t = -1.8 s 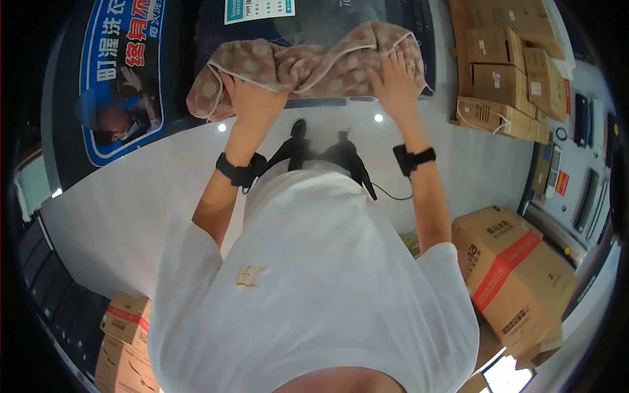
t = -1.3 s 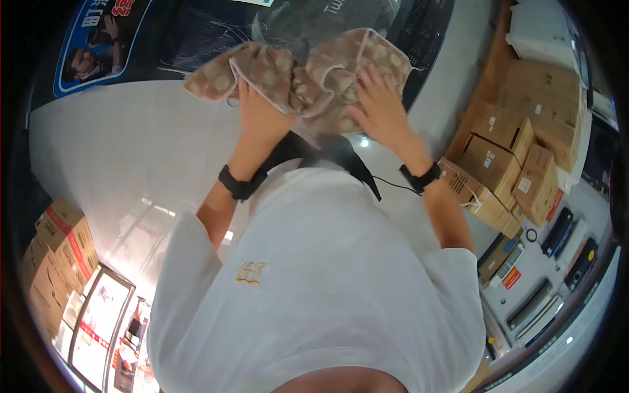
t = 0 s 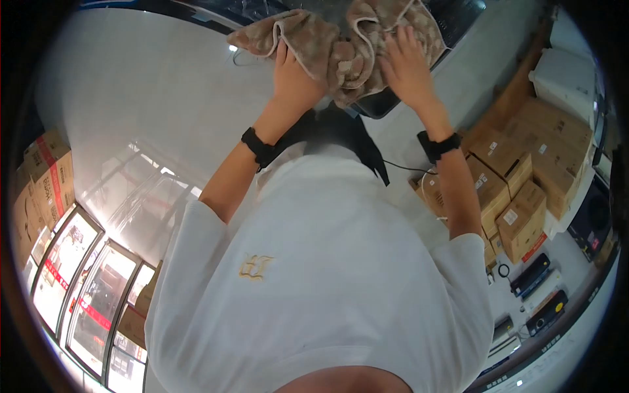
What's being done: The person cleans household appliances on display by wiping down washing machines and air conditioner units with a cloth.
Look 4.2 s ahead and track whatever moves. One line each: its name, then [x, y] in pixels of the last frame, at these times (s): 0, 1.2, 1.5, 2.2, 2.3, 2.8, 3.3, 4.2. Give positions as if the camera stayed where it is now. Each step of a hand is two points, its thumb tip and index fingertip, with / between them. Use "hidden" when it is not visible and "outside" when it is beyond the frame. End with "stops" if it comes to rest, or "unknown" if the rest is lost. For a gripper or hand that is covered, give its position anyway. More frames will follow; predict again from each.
brown polka-dot towel: [341, 51] [384, 21] [402, 37] [408, 13] [410, 8] [418, 16] [421, 15] outside
left hand: [339, 56]/[335, 29] [393, 26]/[374, 4] [406, 55]/[388, 29] [413, 26]/[402, 0] [411, 19]/outside [415, 33]/[408, 7] [417, 47]/[410, 21] [398, 22]/[391, 1]
right hand: [379, 56]/[386, 33] outside [425, 5]/outside outside outside [433, 4]/outside [434, 7]/outside outside

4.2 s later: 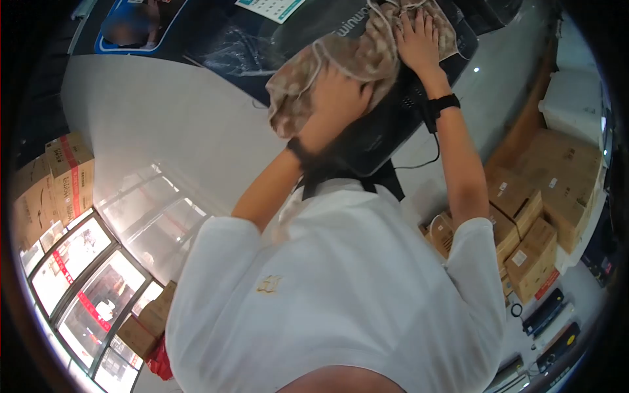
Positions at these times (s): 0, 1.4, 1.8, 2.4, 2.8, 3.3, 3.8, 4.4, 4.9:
brown polka-dot towel: [364, 57] [425, 226] [433, 264] [417, 231] [379, 284] [424, 326] [443, 335] [457, 343] [487, 348]
left hand: [370, 88]/[364, 67] [410, 242]/[413, 230] [419, 272]/[426, 264] [408, 216]/[411, 223] [387, 268]/[383, 272] [419, 320]/[416, 325] [443, 339]/[442, 338] [463, 345]/[461, 342] [502, 345]/[499, 343]
right hand: [396, 35]/[401, 15] [428, 241]/[428, 223] [421, 274]/[428, 266] [411, 235]/[419, 237] [385, 281]/[383, 284] [427, 324]/[429, 325] [443, 334]/[442, 334] [460, 346]/[459, 345] [474, 353]/[473, 351]

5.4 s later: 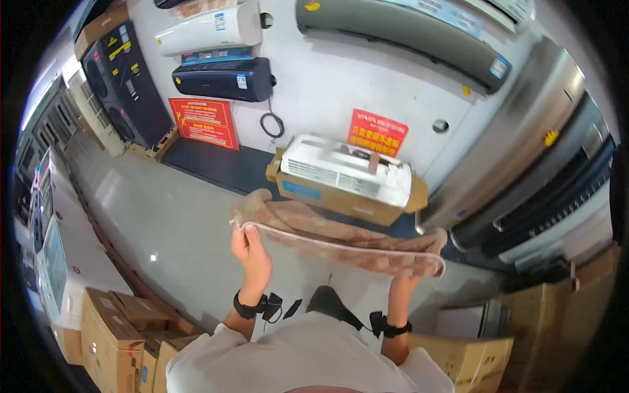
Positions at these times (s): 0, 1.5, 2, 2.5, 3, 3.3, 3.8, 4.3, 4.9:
brown polka-dot towel: [339, 241] [360, 36] [380, 37] [425, 42] [455, 53] [438, 55] [369, 47] [310, 48] [247, 62]
left hand: [248, 225]/[257, 227] [342, 28]/[342, 22] [356, 28]/[350, 23] [399, 31]/[392, 21] [430, 47]/[428, 36] [406, 41]/[404, 31] [349, 33]/[351, 23] [305, 44]/[305, 42] [236, 83]/[234, 74]
right hand: [403, 259]/[413, 248] [382, 36]/[384, 31] [403, 33]/[405, 26] [450, 50]/[460, 43] [480, 60]/[492, 56] [459, 59]/[469, 51] [395, 52]/[399, 44] [323, 59]/[325, 52] [272, 45]/[281, 35]

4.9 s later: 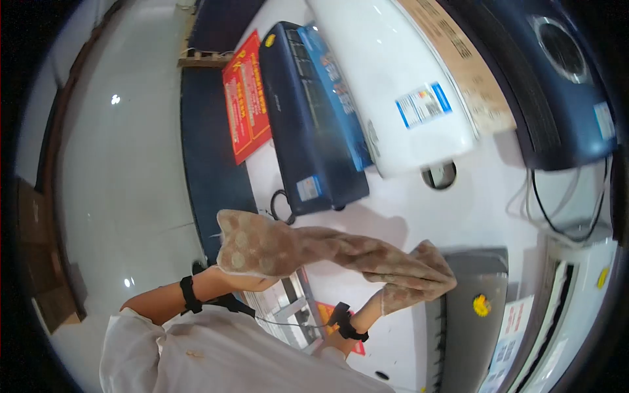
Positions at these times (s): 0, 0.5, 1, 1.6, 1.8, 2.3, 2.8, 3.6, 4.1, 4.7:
brown polka-dot towel: [339, 251] [325, 156] [371, 79] [314, 39] [337, 19] [327, 47] [342, 98] [360, 71] [336, 29] outside
left hand: [278, 297]/[294, 276] [272, 162]/[288, 140] [347, 49]/[359, 44] [312, 20]/[325, 12] outside [319, 30]/[331, 25] [332, 76]/[342, 74] [348, 25]/[357, 18] [328, 0]/outside outside
right hand: [394, 265]/[419, 268] [345, 197]/[371, 200] [380, 135]/[405, 143] [339, 67]/[359, 73] [360, 65]/[381, 71] [348, 73]/[370, 75] [367, 116]/[390, 120] unknown

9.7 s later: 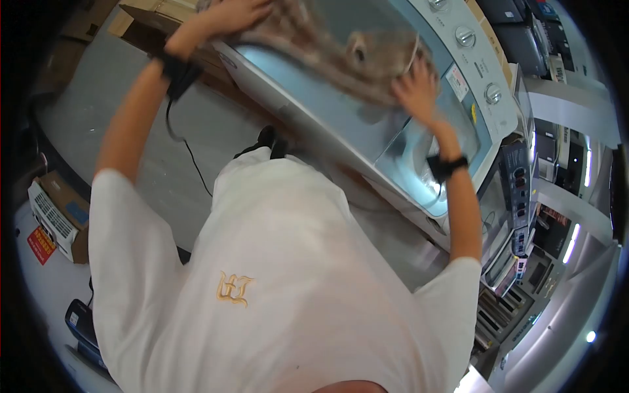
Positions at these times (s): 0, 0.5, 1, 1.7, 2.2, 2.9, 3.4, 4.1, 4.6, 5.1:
brown polka-dot towel: [324, 54] [336, 62] [366, 77] [349, 101] [386, 123] [454, 205] [470, 236] [485, 201] [490, 224] [492, 236]
left hand: [257, 17]/[271, 0] [281, 4]/outside outside [317, 71]/[340, 58] [370, 122]/[393, 114] [442, 216]/[455, 209] [462, 238]/[475, 232] [484, 190]/[491, 186] [481, 220]/[491, 220] [484, 235]/[491, 232]
right hand: [392, 89]/[395, 74] [381, 137]/[382, 115] [368, 133]/[378, 105] [369, 173]/[385, 143] [384, 145]/[407, 130] [476, 235]/[482, 222] [462, 263]/[471, 257] [486, 227]/[492, 221] [481, 252]/[491, 243] [485, 255]/[494, 249]

